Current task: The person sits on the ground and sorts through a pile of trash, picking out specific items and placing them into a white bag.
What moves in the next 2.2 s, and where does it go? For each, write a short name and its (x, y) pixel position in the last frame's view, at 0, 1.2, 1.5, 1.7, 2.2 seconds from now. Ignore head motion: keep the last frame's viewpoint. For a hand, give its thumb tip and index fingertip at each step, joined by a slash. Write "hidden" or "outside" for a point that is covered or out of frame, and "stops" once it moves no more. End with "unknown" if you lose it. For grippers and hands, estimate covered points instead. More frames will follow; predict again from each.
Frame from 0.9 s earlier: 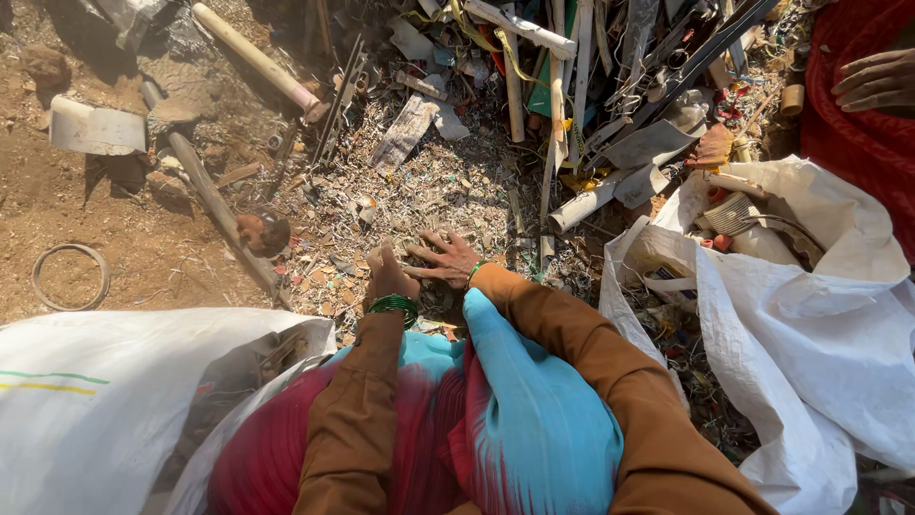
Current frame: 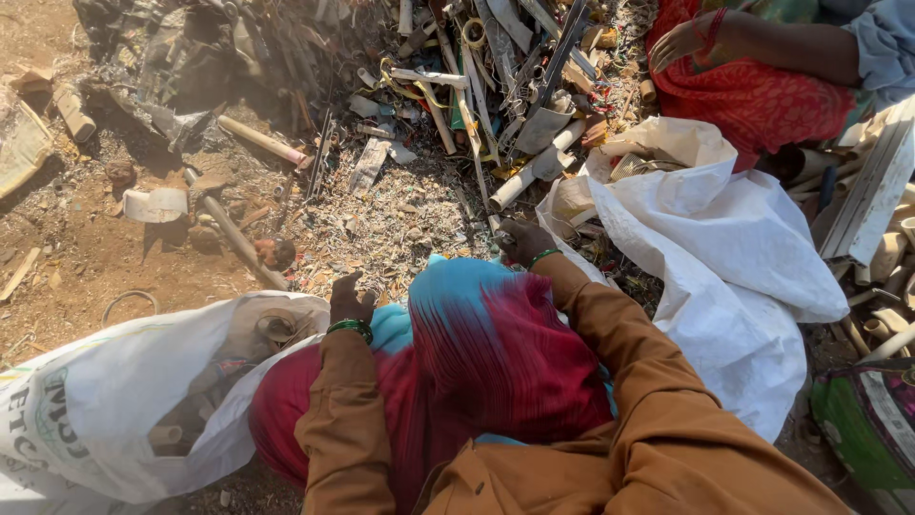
plain white woven sack: (701, 257) (701, 257) (681, 262) (688, 245) (622, 150)
left hand: (371, 291)/(359, 270) (381, 292)/(374, 274) (380, 291)/(373, 274) (383, 287)/(375, 270) (353, 252)/(342, 236)
right hand: (503, 245)/(503, 232) (564, 326)/(567, 315) (578, 308)/(581, 298) (607, 313)/(615, 297) (454, 170)/(447, 151)

